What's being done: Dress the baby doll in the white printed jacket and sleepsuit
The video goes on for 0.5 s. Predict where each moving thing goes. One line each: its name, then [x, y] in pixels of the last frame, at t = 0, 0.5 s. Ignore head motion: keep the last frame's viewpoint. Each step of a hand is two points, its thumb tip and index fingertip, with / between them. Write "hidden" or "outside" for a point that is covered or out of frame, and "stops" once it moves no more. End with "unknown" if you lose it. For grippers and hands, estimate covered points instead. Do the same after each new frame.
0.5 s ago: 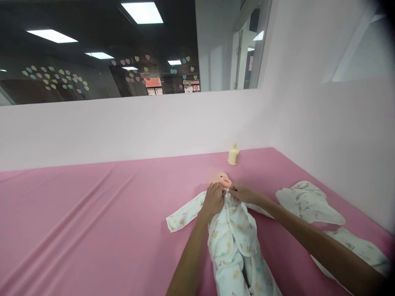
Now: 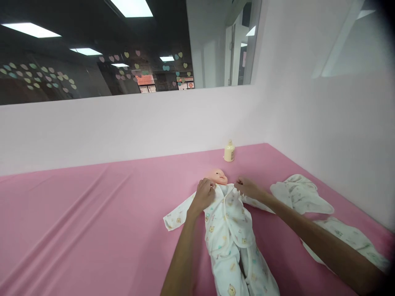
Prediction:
right hand: [235, 187]/[240, 189] [226, 199]/[227, 201]

